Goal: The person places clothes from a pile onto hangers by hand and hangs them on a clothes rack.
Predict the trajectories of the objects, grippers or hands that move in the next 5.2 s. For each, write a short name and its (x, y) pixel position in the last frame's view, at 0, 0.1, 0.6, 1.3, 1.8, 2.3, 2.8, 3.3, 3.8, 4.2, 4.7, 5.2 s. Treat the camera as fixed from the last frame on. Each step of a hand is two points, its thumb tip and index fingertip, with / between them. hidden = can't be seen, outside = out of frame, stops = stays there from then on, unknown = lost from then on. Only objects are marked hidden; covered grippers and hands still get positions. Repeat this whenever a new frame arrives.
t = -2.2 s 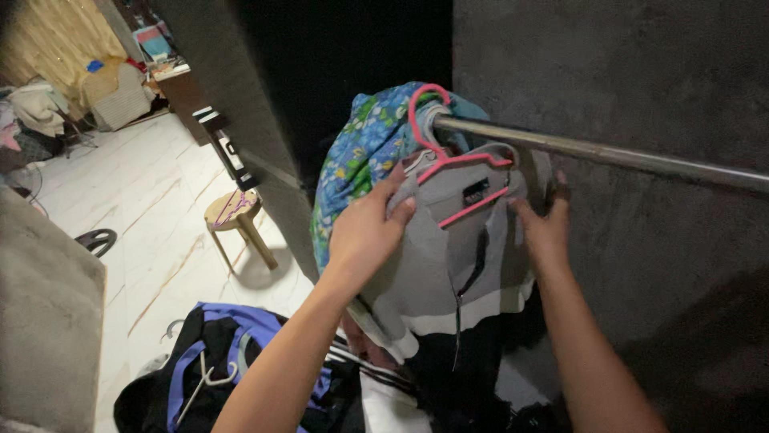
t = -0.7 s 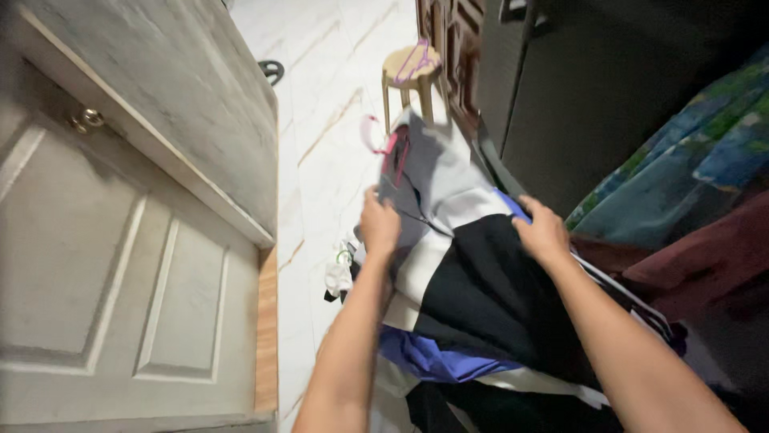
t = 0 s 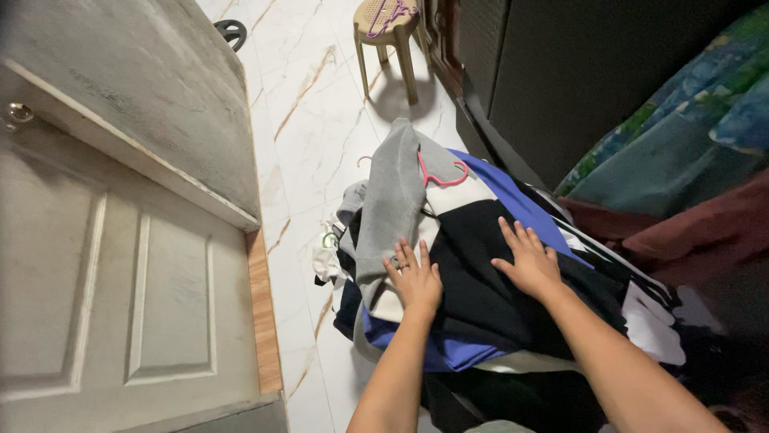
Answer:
grey, white and black zip sweater on pink hanger: (457, 247) (457, 245) (489, 251) stops
dusty pink button shirt on white hanger: (697, 235) (697, 235) (697, 235) (697, 235) outside outside outside (720, 108) (498, 136) (469, 217) (472, 233) (488, 244)
left hand: (436, 265)/(421, 239) (436, 267)/(421, 242) (548, 241)/(529, 233) outside outside outside outside outside (369, 31)/outside (358, 186)/(340, 175) (420, 255)/(377, 222) (484, 203)/(450, 174)
right hand: (494, 265)/(502, 219) (498, 264)/(504, 220) (633, 198)/(621, 187) outside outside outside outside outside (682, 115)/(652, 103) (541, 193)/(560, 167) (518, 233)/(520, 211) (561, 203)/(569, 187)

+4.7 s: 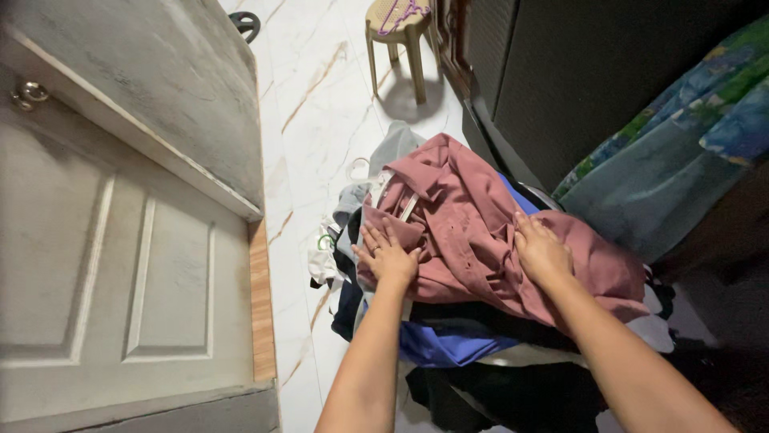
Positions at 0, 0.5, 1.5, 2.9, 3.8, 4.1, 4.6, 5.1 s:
dusty pink button shirt on white hanger: (475, 235) (497, 247) (402, 235) stops
olive long-sleeve shirt on white hanger: (727, 229) (727, 229) outside outside (596, 145) (530, 155) (490, 275) (486, 278)
left hand: (422, 251)/(382, 218) (485, 204)/(454, 175) outside outside outside outside (439, 208)/(440, 190) (432, 256)/(435, 233)
right hand: (517, 234)/(520, 213) (559, 207)/(568, 192) outside outside outside outside (563, 252)/(592, 231) (558, 262)/(572, 239)

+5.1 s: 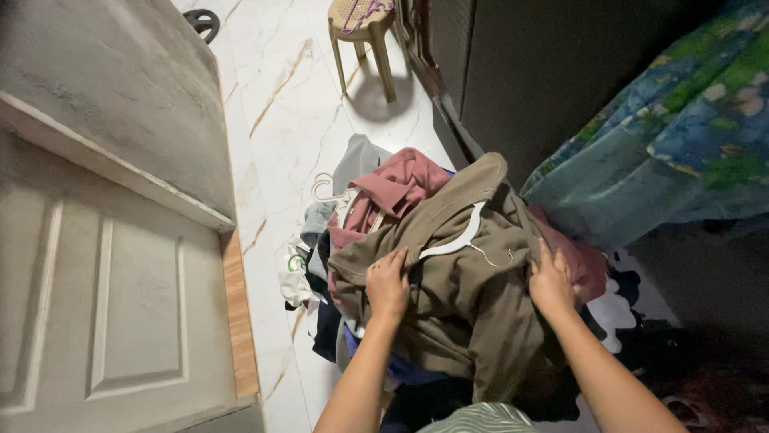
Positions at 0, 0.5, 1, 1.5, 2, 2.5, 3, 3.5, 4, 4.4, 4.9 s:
olive long-sleeve shirt on white hanger: (463, 283) (443, 283) (438, 245) (464, 274) (454, 253) (427, 266) (427, 296) (618, 309) outside outside outside
left hand: (404, 272)/(405, 248) (362, 229)/(365, 214) (287, 60)/(285, 45) (358, 146)/(360, 146) (327, 145)/(335, 138) (336, 149)/(305, 79) (417, 167)/(414, 156) (645, 136)/(665, 60) outside outside outside
right hand: (531, 265)/(543, 240) (522, 210)/(560, 170) (508, 52)/(529, 59) (558, 187)/(557, 194) (581, 165)/(573, 174) (537, 176)/(533, 186) (528, 234)/(541, 215) outside unknown

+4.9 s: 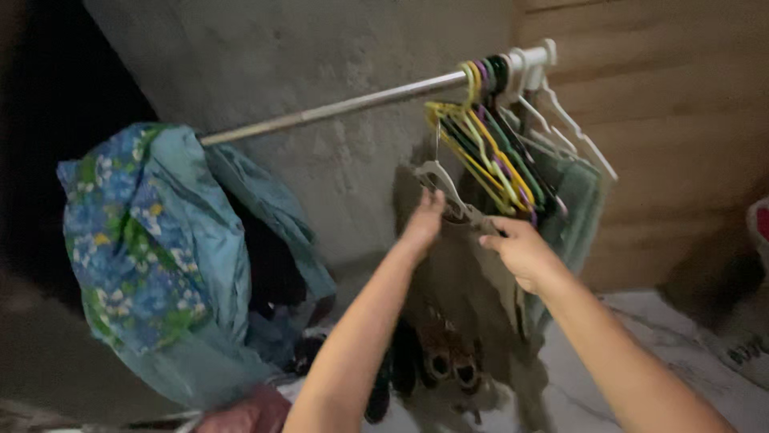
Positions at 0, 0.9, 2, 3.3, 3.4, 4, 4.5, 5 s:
dusty pink button shirt on white hanger: (246, 415) (246, 415) (246, 415) outside outside outside outside outside
olive long-sleeve shirt on white hanger: (463, 295) (449, 230) (442, 291) hidden hidden hidden hidden hidden
left hand: (441, 190)/(425, 187) (459, 143)/(453, 137) (379, 328)/(385, 300) outside outside outside outside outside
right hand: (481, 236)/(472, 222) (464, 172)/(459, 158) (460, 337)/(453, 310) outside outside (218, 356)/(215, 334) outside/(192, 418) outside

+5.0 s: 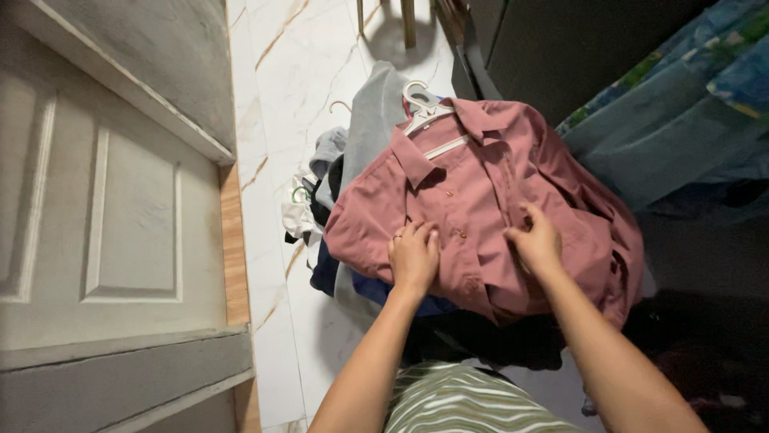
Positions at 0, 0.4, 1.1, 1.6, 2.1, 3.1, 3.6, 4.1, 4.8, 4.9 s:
dusty pink button shirt on white hanger: (481, 216) (467, 204) (470, 183) (478, 198) (477, 202) (478, 213) (486, 214) (489, 203) stops
left hand: (437, 235)/(432, 224) (441, 190)/(440, 187) (474, 162)/(475, 164) (485, 167)/(484, 165) (479, 173)/(481, 174) (449, 188)/(449, 176) (480, 219)/(472, 211) (480, 157)/(475, 152) (487, 173)/(485, 173) (491, 178)/(492, 178)
right hand: (508, 229)/(523, 202) (490, 162)/(507, 157) (494, 169)/(493, 167) (505, 180)/(503, 178) (492, 186)/(493, 182) (492, 215)/(496, 200) (501, 216)/(499, 211) (513, 177)/(511, 175) (509, 182)/(503, 181) (514, 183)/(506, 180)

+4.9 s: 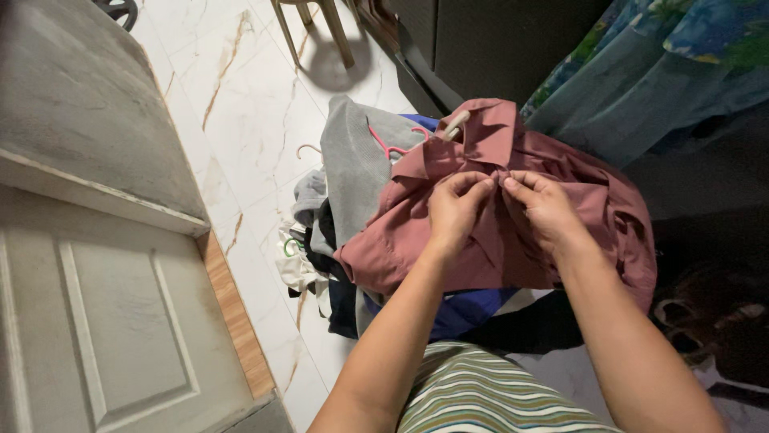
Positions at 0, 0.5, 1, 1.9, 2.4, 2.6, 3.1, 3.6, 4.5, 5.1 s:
dusty pink button shirt on white hanger: (499, 210) (499, 212) (498, 213) (494, 212) (482, 202) (485, 203) (492, 208) (497, 207) (495, 208) (489, 210)
left hand: (489, 181)/(488, 181) (491, 185)/(491, 184) (488, 184)/(491, 184) (485, 187)/(488, 191) (449, 120)/(445, 123) (454, 143)/(440, 129) (481, 189)/(460, 184) (494, 194)/(493, 192) (492, 197)/(488, 190) (483, 197)/(487, 199)
right hand: (508, 179)/(499, 177) (510, 181)/(503, 178) (507, 185)/(502, 180) (496, 190)/(497, 186) (495, 188)/(497, 179) (508, 178)/(509, 172) (509, 182)/(515, 176) (509, 187)/(505, 183) (506, 199)/(502, 196) (493, 203)/(497, 195)

